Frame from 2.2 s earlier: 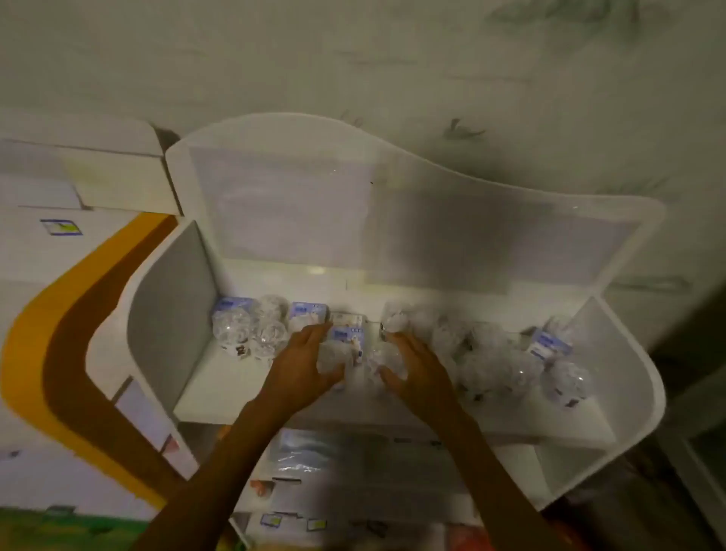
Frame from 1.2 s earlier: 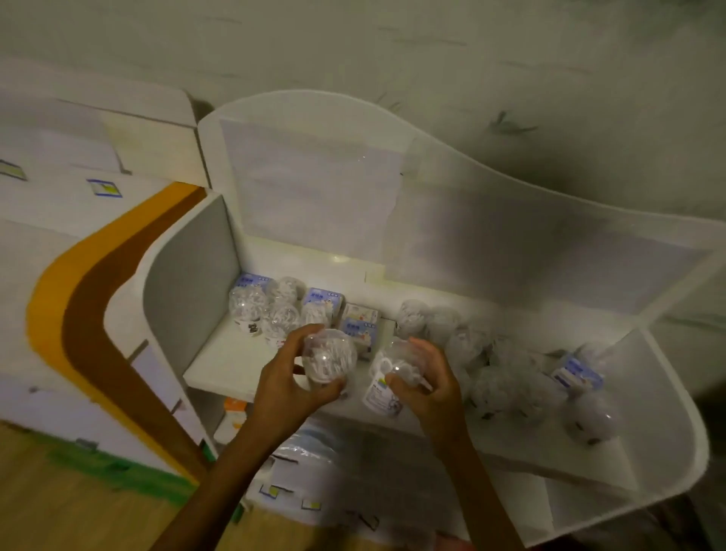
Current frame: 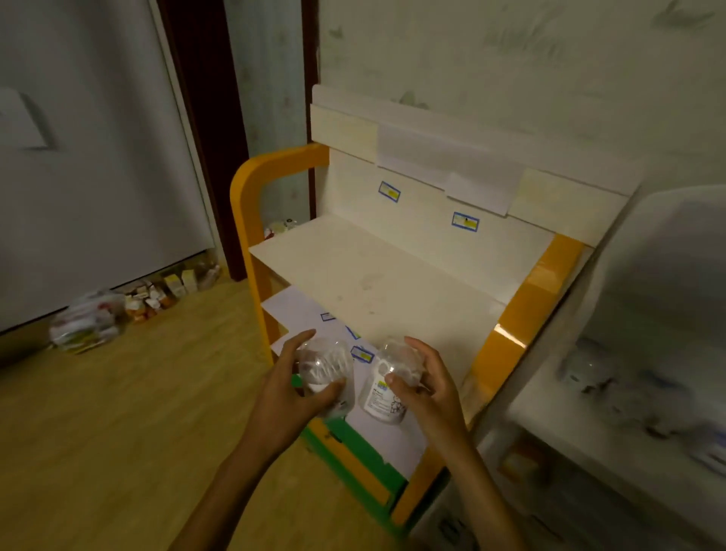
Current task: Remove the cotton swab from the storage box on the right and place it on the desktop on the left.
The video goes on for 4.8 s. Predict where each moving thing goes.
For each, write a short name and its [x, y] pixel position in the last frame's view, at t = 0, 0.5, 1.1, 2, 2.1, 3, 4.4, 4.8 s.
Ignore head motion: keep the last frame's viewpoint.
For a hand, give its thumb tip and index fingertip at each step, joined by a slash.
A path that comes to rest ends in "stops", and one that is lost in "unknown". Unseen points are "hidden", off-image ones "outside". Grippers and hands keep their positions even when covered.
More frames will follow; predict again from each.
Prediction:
round clear cotton swab jar: [326, 373] [352, 276] [415, 245] [439, 264] stops
round clear cotton swab jar: [392, 379] [403, 295] [453, 277] [464, 277] stops
left hand: [339, 383]/[317, 331] [362, 279]/[353, 244] [420, 247]/[422, 225] [433, 266]/[439, 241] [423, 262]/[432, 236] [438, 346]/[476, 335] outside outside
right hand: [389, 381]/[403, 342] [398, 288]/[415, 269] [439, 261]/[463, 260] [449, 268]/[471, 253] [451, 269]/[474, 261] [469, 371]/[509, 365] outside outside

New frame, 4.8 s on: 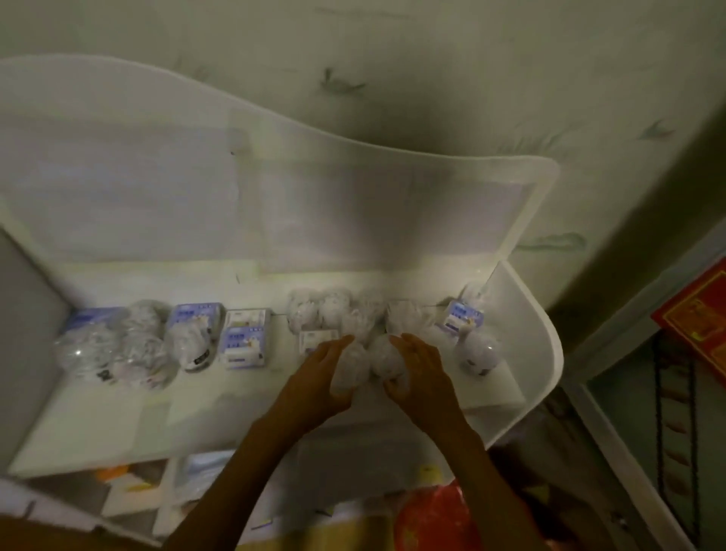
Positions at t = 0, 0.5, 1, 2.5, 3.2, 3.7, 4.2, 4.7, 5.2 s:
round clear cotton swab jar: [352, 364] [334, 365] [208, 411] outside outside outside outside stops
round clear cotton swab jar: [388, 359] [392, 358] [305, 369] outside outside outside outside stops
left hand: [358, 389]/[351, 339] [357, 385]/[334, 331] [235, 429]/[179, 370] outside outside outside outside outside outside
right hand: [381, 380]/[393, 340] [383, 375]/[400, 328] [303, 386]/[312, 328] outside outside outside outside outside outside

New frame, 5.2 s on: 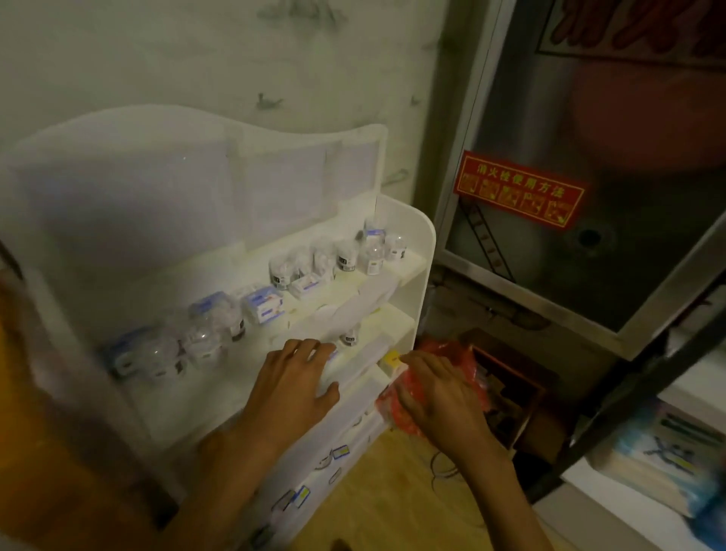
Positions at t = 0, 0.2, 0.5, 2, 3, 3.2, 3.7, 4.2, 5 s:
small cotton swab tub with dark label: [281, 272] [281, 272] [281, 272] [289, 250] [276, 321] [249, 382] outside hidden outside
small cotton swab tub with dark label: [324, 265] [324, 265] [324, 265] [331, 238] [294, 292] [268, 322] outside outside outside
left hand: [335, 383]/[331, 358] [349, 321]/[345, 298] [336, 275]/[325, 256] [307, 249]/[282, 230] [302, 293]/[264, 297] [278, 341]/[225, 364] outside unknown
right hand: [399, 386]/[400, 360] [397, 318]/[398, 299] [369, 272]/[367, 257] [331, 239]/[324, 222] [302, 286]/[283, 267] [286, 313]/[249, 297] outside outside outside

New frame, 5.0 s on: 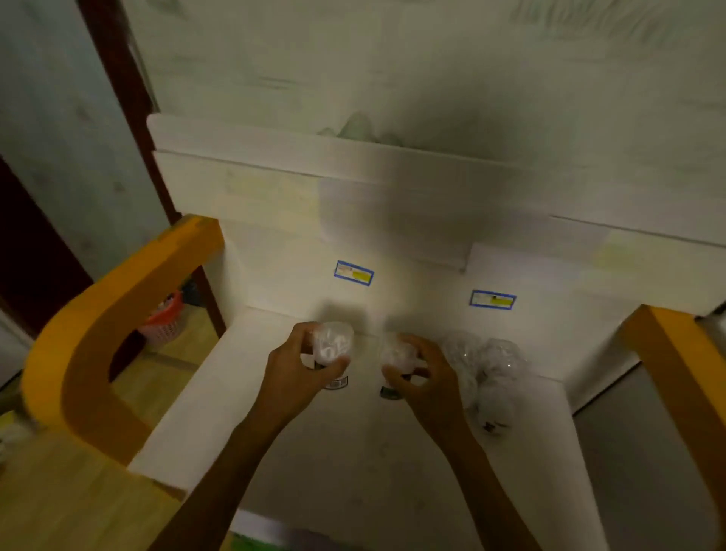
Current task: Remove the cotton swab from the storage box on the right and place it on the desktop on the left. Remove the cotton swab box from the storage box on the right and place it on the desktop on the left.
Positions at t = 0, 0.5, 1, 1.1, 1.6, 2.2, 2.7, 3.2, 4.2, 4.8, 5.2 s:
small cotton swab tub with dark label: [332, 353] [350, 337] [357, 335] stops
small cotton swab tub with dark label: [397, 365] [392, 346] stops
left hand: [347, 359]/[326, 326] [357, 344]/[342, 317] [359, 354]/[351, 316] [351, 353]/[347, 317] [434, 437]/[446, 387] outside outside outside outside outside outside
right hand: [384, 366]/[401, 335] [375, 349]/[391, 327] [376, 355]/[395, 323] [377, 354]/[397, 323] [479, 453]/[504, 417] outside outside outside outside outside outside

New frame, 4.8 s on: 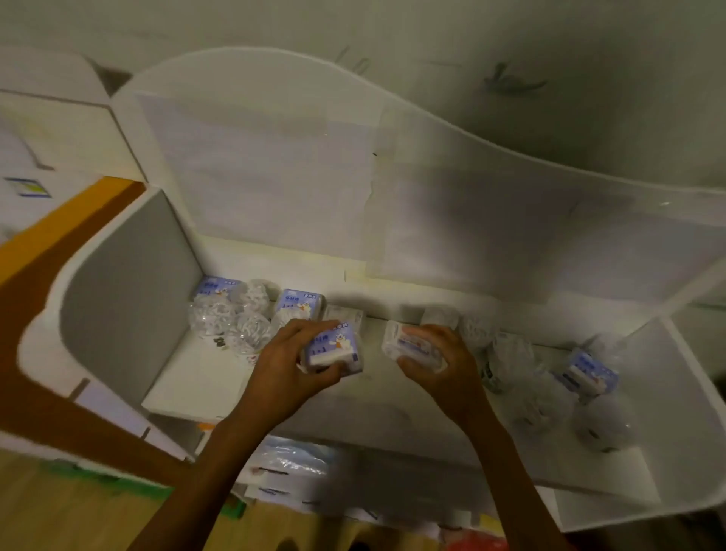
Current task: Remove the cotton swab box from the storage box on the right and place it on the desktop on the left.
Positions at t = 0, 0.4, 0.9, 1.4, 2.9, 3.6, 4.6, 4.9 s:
blue cotton swab box: [332, 348] [177, 379] outside outside outside stops
flat clear cotton swab box: [413, 347] [294, 352] outside outside outside outside outside outside
left hand: [347, 366]/[336, 322] [172, 410]/[166, 349] outside outside outside outside outside outside
right hand: [399, 357]/[409, 330] [277, 379]/[295, 332] outside outside outside outside outside outside

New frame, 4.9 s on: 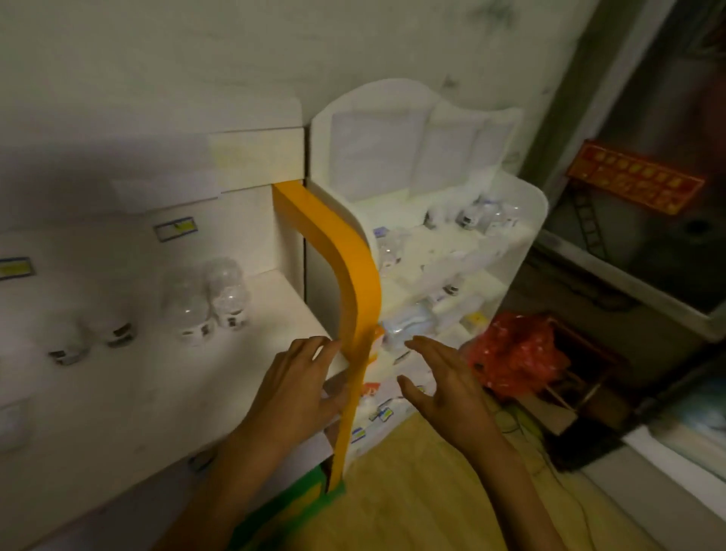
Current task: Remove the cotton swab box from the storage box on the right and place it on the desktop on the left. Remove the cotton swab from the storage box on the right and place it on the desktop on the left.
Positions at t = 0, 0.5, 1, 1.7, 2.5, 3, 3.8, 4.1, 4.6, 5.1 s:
small clear cotton swab tub: [436, 216] [436, 216] [436, 216] [438, 212] [440, 207] [441, 197] [434, 299] [376, 382] [148, 428] [34, 373]
small clear cotton swab tub: hidden [453, 210] [453, 210] [453, 210] [454, 200] [460, 192] [438, 273] [401, 339] [200, 367] [133, 329]
left hand: [352, 381]/[345, 341] [477, 324]/[469, 298] [486, 238]/[479, 218] [452, 209]/[439, 192] [454, 210]/[438, 194] [459, 199]/[440, 184] [463, 287]/[423, 274] [402, 364]/[360, 355] [182, 408]/[102, 400] [64, 369]/outside
right hand: [398, 378]/[405, 343] [510, 332]/[515, 307] [511, 248]/[511, 232] [463, 204]/[457, 194] [456, 204]/[450, 194] [464, 195]/[455, 181] [447, 275]/[426, 257] [408, 342]/[382, 320] [200, 379]/[179, 347] [121, 345]/[117, 313]

